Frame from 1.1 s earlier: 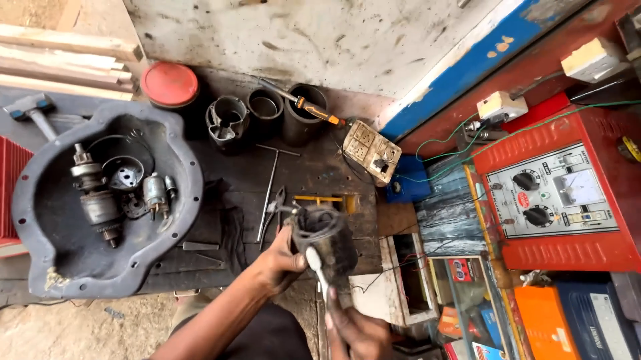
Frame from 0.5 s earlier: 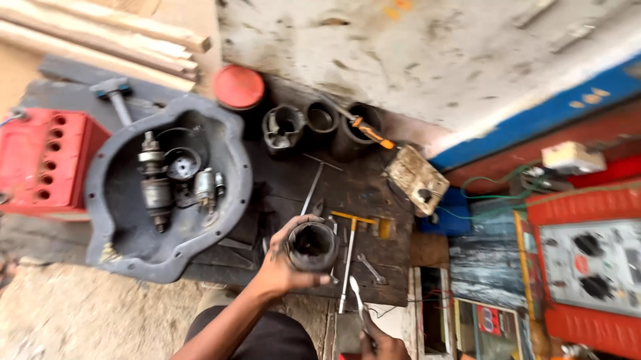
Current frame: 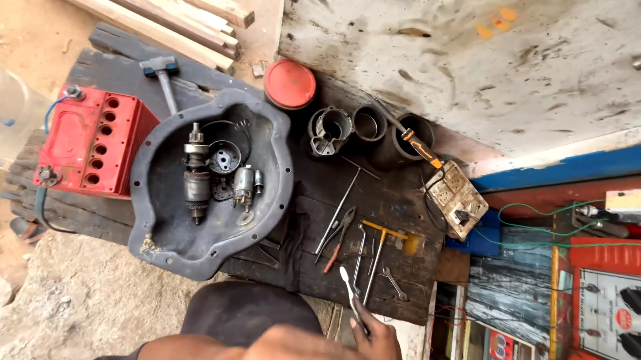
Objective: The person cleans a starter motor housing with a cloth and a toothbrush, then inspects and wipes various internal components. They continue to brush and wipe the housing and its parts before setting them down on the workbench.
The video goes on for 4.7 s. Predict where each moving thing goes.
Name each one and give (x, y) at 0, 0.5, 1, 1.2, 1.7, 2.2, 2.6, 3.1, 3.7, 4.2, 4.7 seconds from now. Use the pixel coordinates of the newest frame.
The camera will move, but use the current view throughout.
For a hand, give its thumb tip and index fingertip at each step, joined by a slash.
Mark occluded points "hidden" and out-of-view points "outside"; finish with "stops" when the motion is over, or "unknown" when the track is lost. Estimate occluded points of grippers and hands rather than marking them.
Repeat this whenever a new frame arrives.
dark cylindrical starter motor housing: (346, 288) (331, 299) (299, 262) (314, 257) (320, 283) (355, 291) (362, 309) outside outside outside outside
white toothbrush: (351, 293) (347, 274) (344, 249) (354, 241) (369, 277) (382, 335) (390, 349) outside outside outside outside
left hand: outside (332, 307)/(360, 280) (313, 268)/(306, 229) (312, 246)/(313, 226) (321, 258)/(332, 230) (319, 260)/(329, 247) (341, 271)/(350, 258) outside outside outside outside

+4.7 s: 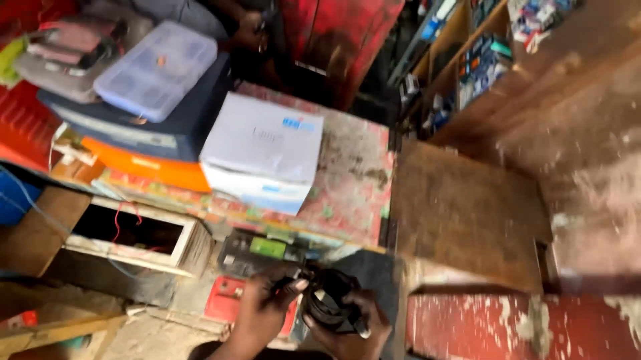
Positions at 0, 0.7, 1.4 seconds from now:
dark cylindrical starter motor housing: (333, 298) (366, 258) (375, 248)
white toothbrush: (361, 326) (390, 290) (403, 266)
left hand: (303, 280)/(306, 271) (339, 229)/(344, 234) (342, 228)/(346, 221)
right hand: (310, 311)/(344, 293) (342, 271)/(378, 256) (356, 260)/(383, 247)

